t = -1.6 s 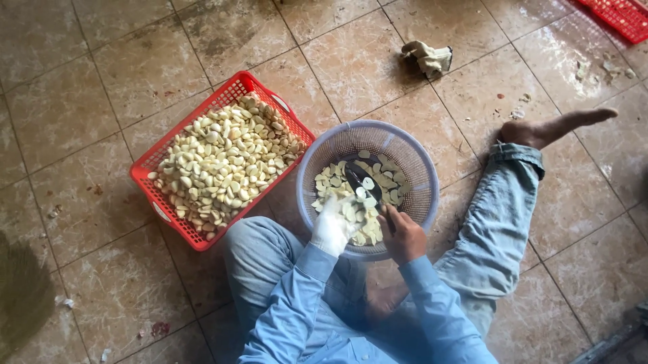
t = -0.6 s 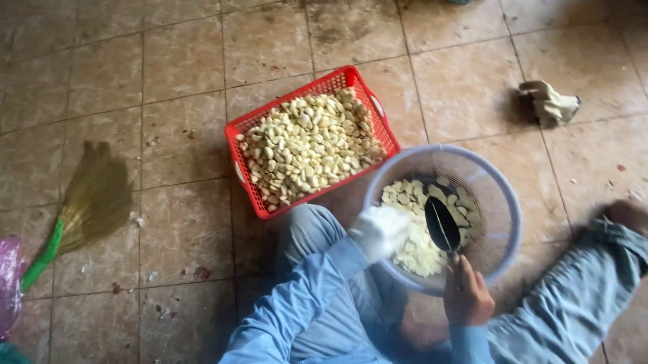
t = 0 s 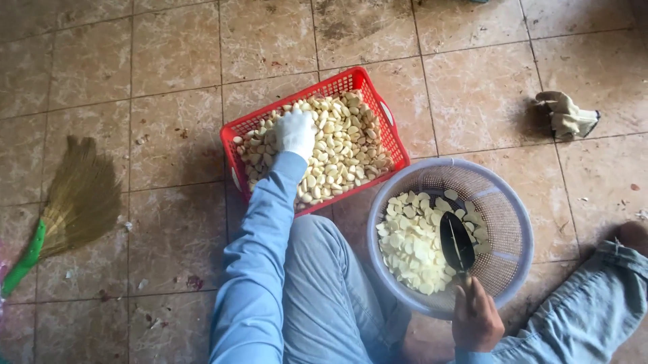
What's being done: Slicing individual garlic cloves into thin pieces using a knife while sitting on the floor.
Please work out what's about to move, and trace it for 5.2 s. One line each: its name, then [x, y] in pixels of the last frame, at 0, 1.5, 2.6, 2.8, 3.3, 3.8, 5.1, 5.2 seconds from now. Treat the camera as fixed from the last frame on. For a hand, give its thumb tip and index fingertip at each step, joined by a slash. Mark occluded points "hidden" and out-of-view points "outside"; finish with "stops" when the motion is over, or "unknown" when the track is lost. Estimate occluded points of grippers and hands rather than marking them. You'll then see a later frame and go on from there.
black-bladed slicing knife with wooden handle: [461, 261] [470, 288] [472, 294] [469, 290] [464, 289] [436, 294] [441, 294] [448, 292]
small handful of peeled garlic cloves: hidden [434, 316] [430, 310] [429, 311] [425, 304] [416, 304] [425, 307] [424, 303]
left hand: [312, 127]/[305, 121] [435, 325]/[443, 313] [422, 311]/[431, 302] [422, 312]/[433, 304] [424, 306]/[429, 290] [418, 302]/[421, 290] [425, 309]/[427, 298] [422, 311]/[425, 300]
right hand: [460, 290]/[477, 279] [432, 318]/[451, 307] [431, 324]/[456, 312] [430, 323]/[453, 311] [430, 321]/[451, 311] [415, 314]/[444, 312] [426, 315]/[448, 315] [432, 313]/[454, 314]

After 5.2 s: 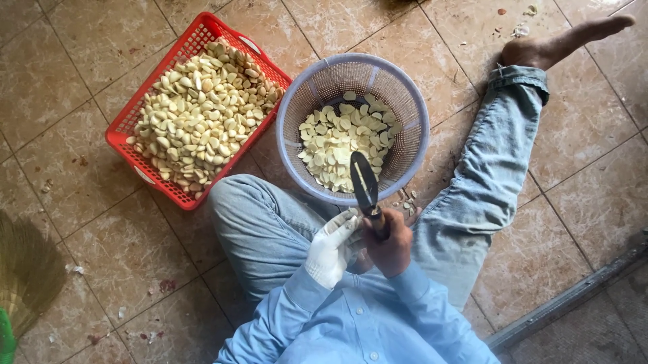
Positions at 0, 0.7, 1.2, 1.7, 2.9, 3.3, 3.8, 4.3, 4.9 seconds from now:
black-bladed slicing knife with wooden handle: [369, 196] [398, 204] [380, 202] [388, 195] [408, 202] [393, 211] [405, 218] [396, 215] [396, 200]
small handful of peeled garlic cloves: [353, 215] [357, 230] [354, 226] [356, 235] [350, 229] [357, 232] [352, 220] [359, 231] [359, 229]
left hand: [353, 223]/[354, 213] [352, 227]/[354, 216] [355, 236]/[355, 210] [354, 243]/[360, 220] [349, 236]/[344, 224] [357, 239]/[352, 225] [349, 227]/[347, 217] [361, 235]/[362, 231] [354, 245]/[359, 227]
right hand: [363, 220]/[379, 212] [390, 236]/[403, 224] [359, 235]/[376, 223] [364, 233]/[378, 222] [377, 234]/[389, 229] [365, 234]/[378, 230] [384, 243]/[396, 238] [382, 245]/[392, 235] [367, 241]/[377, 230]

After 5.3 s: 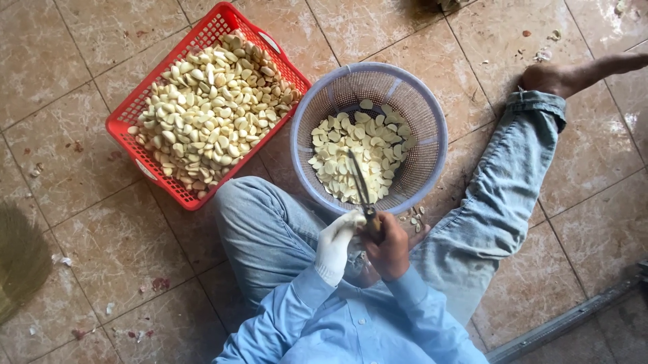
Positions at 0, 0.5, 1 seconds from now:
black-bladed slicing knife with wooden handle: [364, 198] [358, 213] [348, 207]
left hand: [352, 222]/[359, 217] [343, 214]/[324, 192] [318, 177]/[332, 189]
right hand: [358, 230]/[370, 219] [364, 238]/[371, 220] [357, 228]/[360, 209]

